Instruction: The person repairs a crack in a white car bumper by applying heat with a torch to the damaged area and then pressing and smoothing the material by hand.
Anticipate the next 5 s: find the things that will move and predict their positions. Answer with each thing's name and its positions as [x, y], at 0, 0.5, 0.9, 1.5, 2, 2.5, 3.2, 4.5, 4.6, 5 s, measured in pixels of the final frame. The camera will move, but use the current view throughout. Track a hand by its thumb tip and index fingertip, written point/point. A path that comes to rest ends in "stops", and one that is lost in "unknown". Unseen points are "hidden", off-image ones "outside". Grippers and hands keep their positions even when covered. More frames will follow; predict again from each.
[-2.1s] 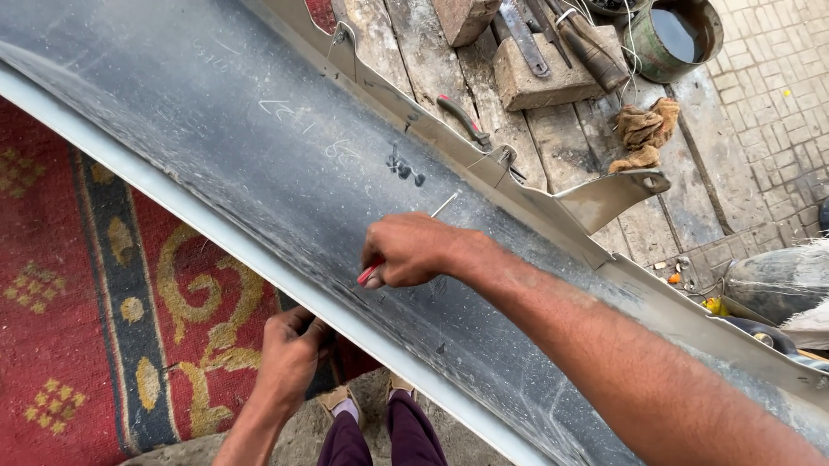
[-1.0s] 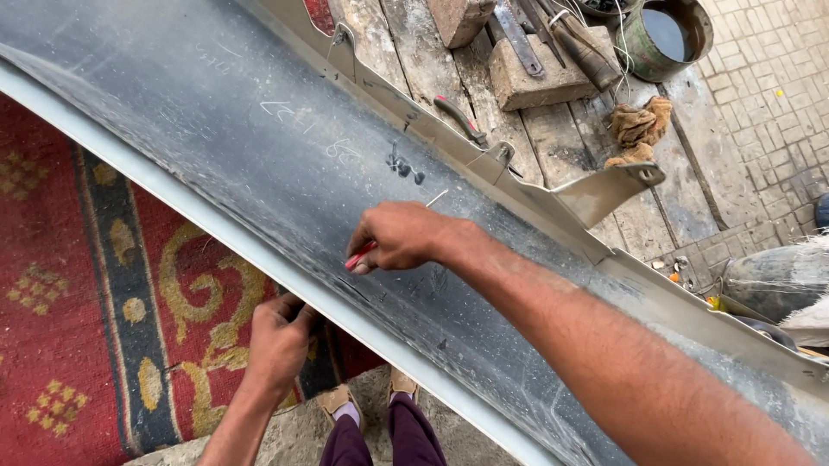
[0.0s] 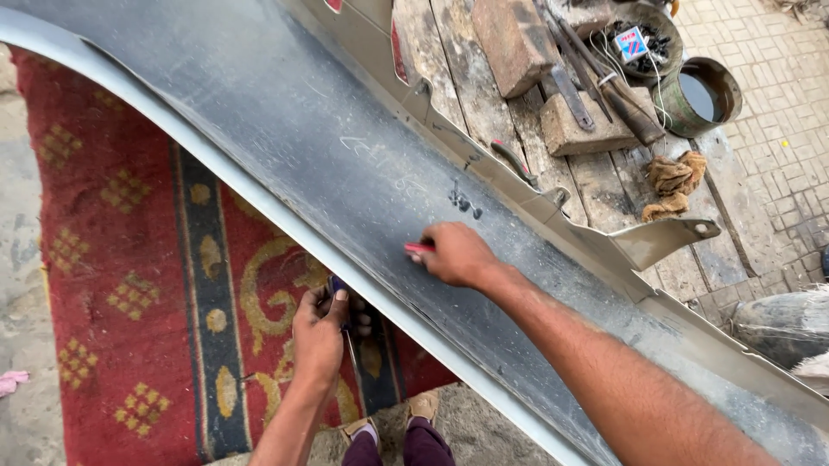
red-handled screwdriver: [425, 250] [447, 251] [465, 253] [492, 255] stops
blue-handled screwdriver: [343, 317] [317, 200] [393, 214] [251, 281] hidden hidden hidden hidden hidden hidden
left hand: [342, 293]/[344, 289] [329, 199]/[325, 195] [282, 250]/[273, 253] [229, 244]/[241, 247] [325, 274]/[332, 271] [327, 303]/[319, 314] [339, 307]/[333, 321] [349, 293]/[359, 292] [355, 284]/[358, 300] [368, 280]/[370, 297]
right hand: [412, 257]/[419, 259] [334, 221]/[317, 195] [387, 223]/[390, 218] [405, 234]/[413, 222] [409, 307]/[333, 228] [406, 317]/[335, 234] [421, 308]/[337, 230] [433, 312]/[341, 234] [446, 308]/[351, 239] [443, 305]/[350, 238]

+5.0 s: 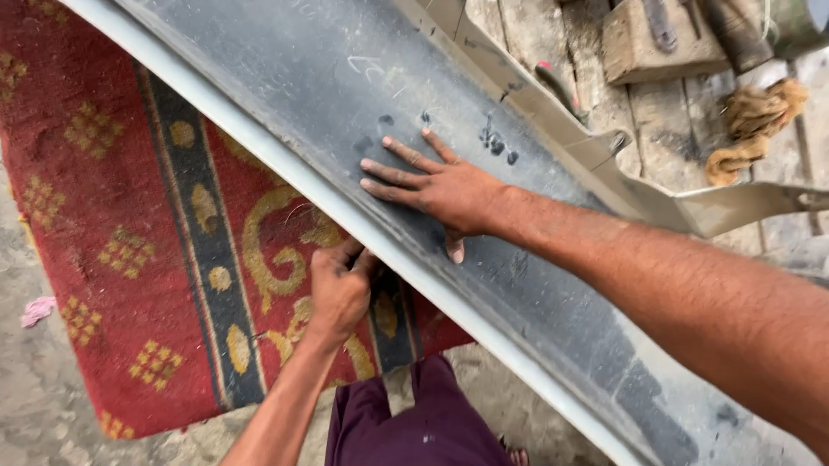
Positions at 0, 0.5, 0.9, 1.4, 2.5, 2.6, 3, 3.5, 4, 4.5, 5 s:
left hand: [387, 242]/[389, 263] [382, 245]/[394, 263] [382, 247]/[390, 270] [388, 253]/[393, 274] [405, 267]/[415, 284] [397, 273]/[408, 264] [386, 277]/[394, 262] [368, 231]/[378, 246] [343, 213]/[358, 226] [334, 208]/[347, 225] [319, 191]/[333, 195]
right hand: [467, 262]/[364, 188] [467, 253]/[367, 183] [468, 255]/[366, 180] [470, 258]/[366, 181] [469, 243]/[381, 190] [474, 271]/[377, 190] [470, 270]/[376, 191] [450, 240]/[362, 180] [455, 231]/[358, 167] [456, 232]/[356, 167] [419, 209]/[344, 158]

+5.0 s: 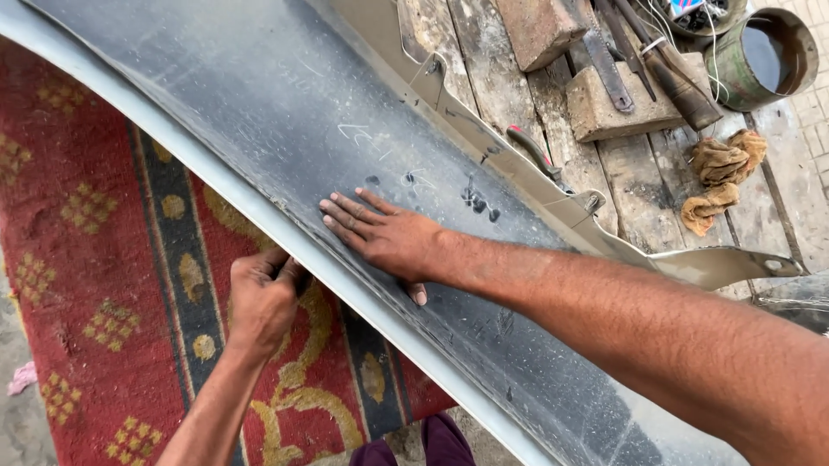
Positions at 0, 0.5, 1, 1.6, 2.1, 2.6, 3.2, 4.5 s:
left hand: [300, 255]/[314, 258] [311, 273]/[322, 297] [330, 280]/[344, 295] [364, 312]/[372, 308] [346, 320]/[360, 309] [361, 302]/[372, 298] [359, 320]/[358, 334] [381, 325]/[392, 336]
right hand: [402, 265]/[325, 222] [403, 265]/[334, 231] [419, 275]/[340, 232] [461, 308]/[345, 241] [456, 320]/[344, 237] [414, 319]/[344, 236] [458, 314]/[355, 243] [473, 330]/[368, 253]

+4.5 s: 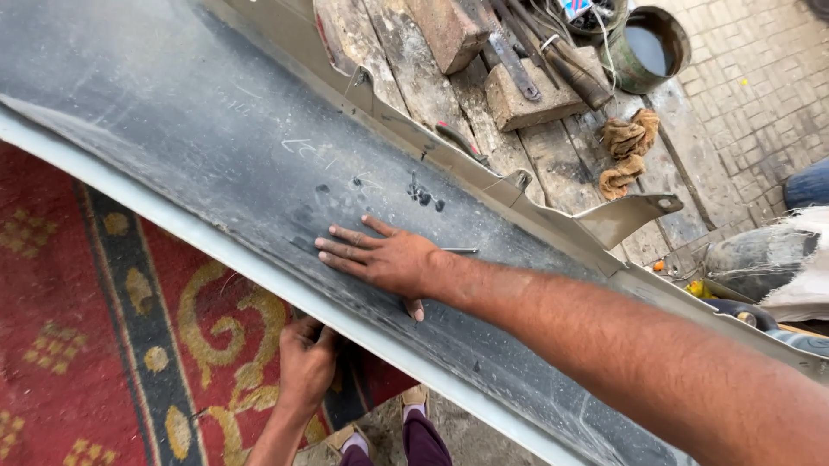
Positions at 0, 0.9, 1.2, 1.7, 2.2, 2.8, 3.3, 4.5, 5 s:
left hand: [339, 321]/[350, 331] [340, 328]/[351, 332] [332, 328]/[340, 338] [335, 328]/[346, 337] [333, 325]/[347, 327] [303, 315]/[301, 295] [304, 311]/[310, 313] [252, 268]/[263, 264] [267, 275]/[273, 260]
right hand: [430, 319]/[320, 254] [427, 319]/[322, 252] [410, 314]/[319, 252] [383, 296]/[323, 252] [429, 314]/[323, 253] [429, 315]/[321, 248] [407, 313]/[304, 239] [405, 302]/[294, 228] [402, 299]/[291, 237]

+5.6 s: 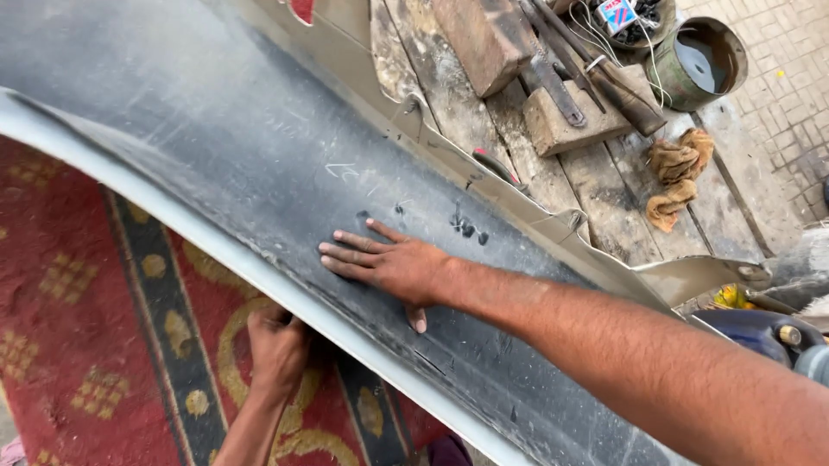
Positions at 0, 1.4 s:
white car bumper: [440, 280] [401, 343]
left hand: [312, 306]/[313, 318] [354, 289]/[340, 261]
right hand: [439, 336]/[323, 260] [520, 361]/[455, 294]

